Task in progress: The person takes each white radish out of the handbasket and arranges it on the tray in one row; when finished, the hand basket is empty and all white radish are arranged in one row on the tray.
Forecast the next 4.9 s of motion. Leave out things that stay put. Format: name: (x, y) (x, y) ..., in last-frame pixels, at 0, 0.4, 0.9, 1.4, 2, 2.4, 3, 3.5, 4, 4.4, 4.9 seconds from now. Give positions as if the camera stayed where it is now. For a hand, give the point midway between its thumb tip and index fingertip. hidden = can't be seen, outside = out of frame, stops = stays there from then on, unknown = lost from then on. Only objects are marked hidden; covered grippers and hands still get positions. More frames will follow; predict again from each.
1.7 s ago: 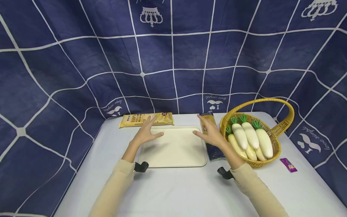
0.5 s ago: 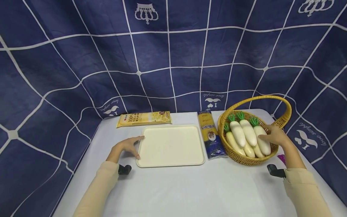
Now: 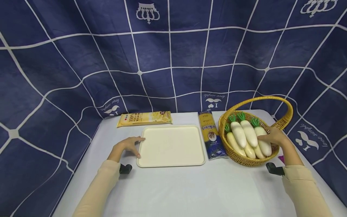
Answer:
white radish with green leaves: (263, 140) (263, 140) (264, 137) (264, 136) (264, 140) (264, 145) (263, 152) (262, 160) (250, 166) (231, 164) (209, 159)

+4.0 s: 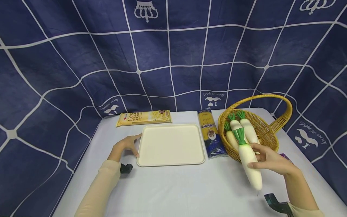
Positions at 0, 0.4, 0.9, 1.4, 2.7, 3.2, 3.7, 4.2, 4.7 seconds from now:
white radish with green leaves: (249, 165) (230, 162) (208, 157) (191, 151) (164, 142) (155, 143) (153, 145) stops
right hand: (246, 159) (228, 157) (205, 153) (187, 147) (161, 137) (152, 138) (150, 142) stops

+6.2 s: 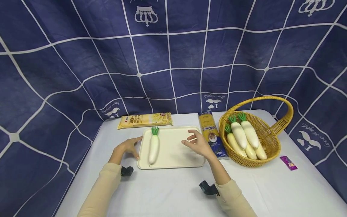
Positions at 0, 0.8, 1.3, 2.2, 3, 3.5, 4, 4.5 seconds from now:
right hand: (183, 137) (227, 136) (250, 135) (256, 127) (252, 128) (251, 129) (252, 128) (258, 128)

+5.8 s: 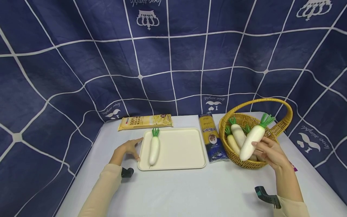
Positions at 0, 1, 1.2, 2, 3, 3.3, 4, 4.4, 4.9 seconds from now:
white radish with green leaves: (252, 142) (230, 143) (225, 142) (203, 138) (181, 138) (176, 139) (168, 144) (167, 146) (165, 147)
right hand: (255, 141) (232, 140) (225, 139) (203, 135) (181, 136) (176, 137) (167, 141) (165, 144) (163, 145)

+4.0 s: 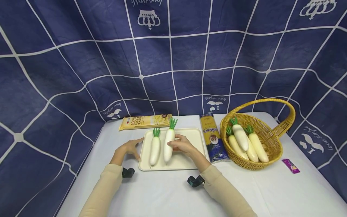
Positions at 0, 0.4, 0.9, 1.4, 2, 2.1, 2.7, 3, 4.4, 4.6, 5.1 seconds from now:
right hand: (168, 142) (166, 144) (164, 145) (162, 147) (163, 146) (163, 146) (172, 148) (180, 146) (236, 137) (242, 134) (245, 132)

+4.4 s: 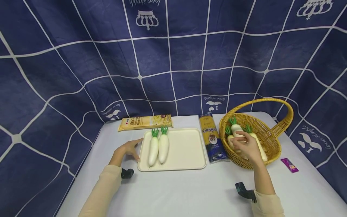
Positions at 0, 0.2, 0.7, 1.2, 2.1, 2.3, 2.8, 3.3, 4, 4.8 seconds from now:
white radish with green leaves: (237, 132) (237, 132) (237, 132) (239, 137) (240, 137) (241, 136) (243, 138) (246, 139) (245, 143) (233, 149)
right hand: (234, 137) (240, 134) (244, 131) (241, 134) (242, 136) (244, 136) (245, 137) (247, 137) (247, 141) (234, 145)

